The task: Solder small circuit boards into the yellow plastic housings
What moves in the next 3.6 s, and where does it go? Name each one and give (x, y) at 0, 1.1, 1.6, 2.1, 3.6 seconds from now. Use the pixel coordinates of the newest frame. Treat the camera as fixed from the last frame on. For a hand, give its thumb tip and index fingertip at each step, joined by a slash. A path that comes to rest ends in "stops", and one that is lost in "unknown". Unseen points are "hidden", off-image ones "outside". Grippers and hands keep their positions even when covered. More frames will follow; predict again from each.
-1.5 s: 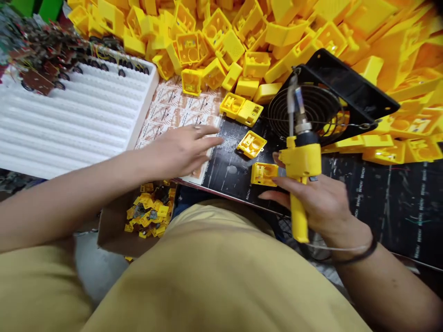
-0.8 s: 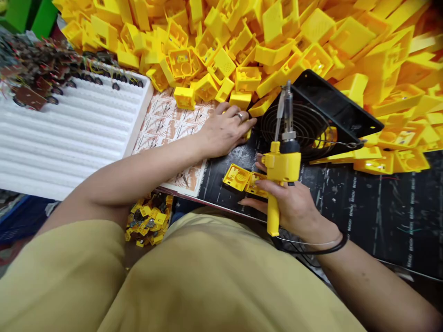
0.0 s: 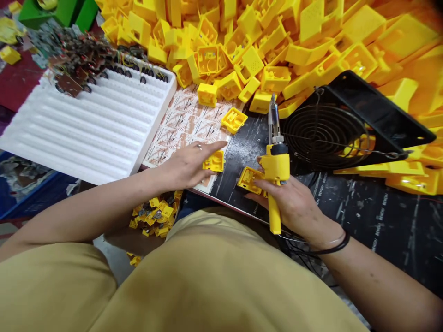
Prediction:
yellow soldering gun: (276, 167) hidden (295, 169) (288, 159) (243, 155)
yellow plastic housing: hidden hidden hidden (264, 187) (299, 197)
yellow plastic housing: (251, 180) hidden (260, 183) (251, 182) (279, 191)
yellow plastic housing: (214, 161) (237, 180) (237, 180) (237, 180) hidden
bunch of wired circuit boards: (62, 51) (24, 40) (34, 42) outside (53, 54)
left hand: (215, 174)/(227, 146) (120, 92)/(108, 65) (38, 32)/(56, 45) outside (191, 170)/(190, 169)

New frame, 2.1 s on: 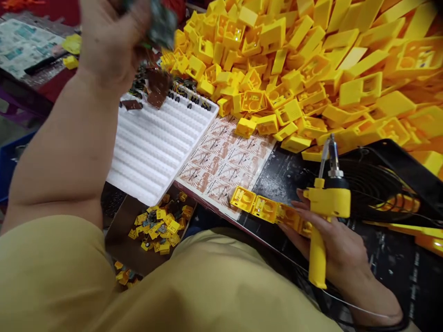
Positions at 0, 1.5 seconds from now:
yellow soldering gun: (327, 202) (286, 190)
yellow plastic housing: (307, 227) (351, 246)
yellow plastic housing: (289, 218) (326, 234)
bunch of wired circuit boards: (154, 32) (150, 83)
left hand: (181, 35)/(184, 47) (227, 194)/(222, 192)
right hand: (284, 223)/(291, 210) (261, 227)/(268, 207)

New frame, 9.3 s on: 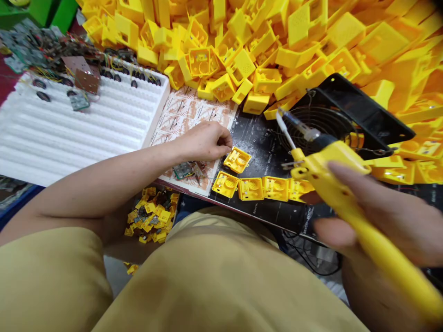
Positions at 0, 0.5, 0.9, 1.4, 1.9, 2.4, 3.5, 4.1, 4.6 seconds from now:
yellow soldering gun: (280, 160) (286, 185) (273, 181) (296, 180) (291, 184) (286, 188) (327, 176) (311, 186) (279, 187)
left hand: (224, 151)/(228, 152) (229, 151)/(230, 151) (228, 151)/(229, 152) (228, 151)/(228, 150) (231, 149)/(234, 146) (223, 157)/(221, 159) stops

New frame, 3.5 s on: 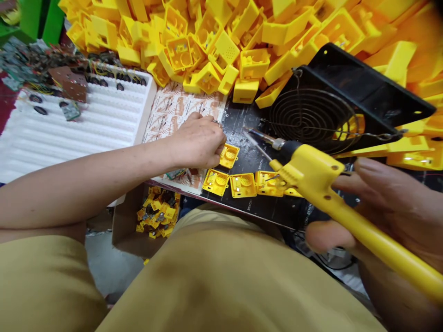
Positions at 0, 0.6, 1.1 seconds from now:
yellow soldering gun: (311, 172) (297, 182) (264, 185)
right hand: (302, 219)/(355, 162) (302, 198)/(314, 161) (265, 203)/(280, 208)

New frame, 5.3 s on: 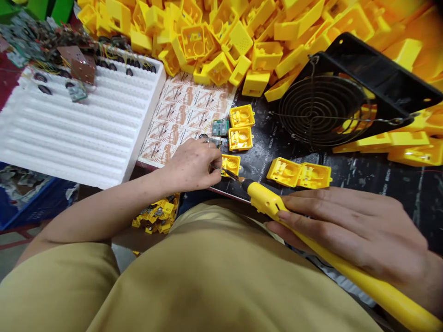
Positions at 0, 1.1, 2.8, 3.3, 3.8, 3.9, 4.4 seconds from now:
yellow soldering gun: (266, 200) (295, 178) (291, 186) (298, 186) (305, 185) (298, 192) (271, 187)
left hand: (215, 169)/(215, 169) (214, 169)/(212, 169) (216, 158)/(213, 161) (204, 147)/(204, 152) (216, 160)/(215, 162) stops
right hand: (277, 222)/(282, 222) (305, 200)/(311, 172) (297, 208)/(308, 208) unknown

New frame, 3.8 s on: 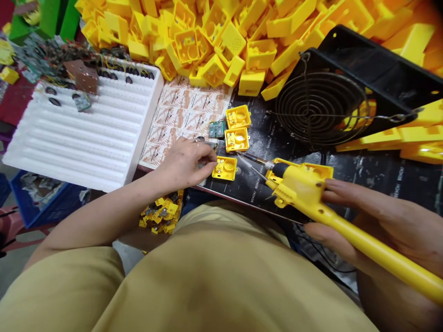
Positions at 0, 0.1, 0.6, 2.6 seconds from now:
yellow soldering gun: (299, 188) (291, 195) (262, 190) (323, 162)
yellow plastic housing: (319, 173) (319, 173) (319, 173) (300, 170)
yellow plastic housing: (285, 168) (285, 168) (285, 168) (278, 175)
left hand: (213, 163)/(212, 164) (213, 162)/(212, 164) (212, 164)/(212, 165) (193, 155)/(207, 143)
right hand: (301, 217)/(321, 184) (296, 217)/(308, 191) (274, 207)/(267, 197) (302, 193)/(286, 182)

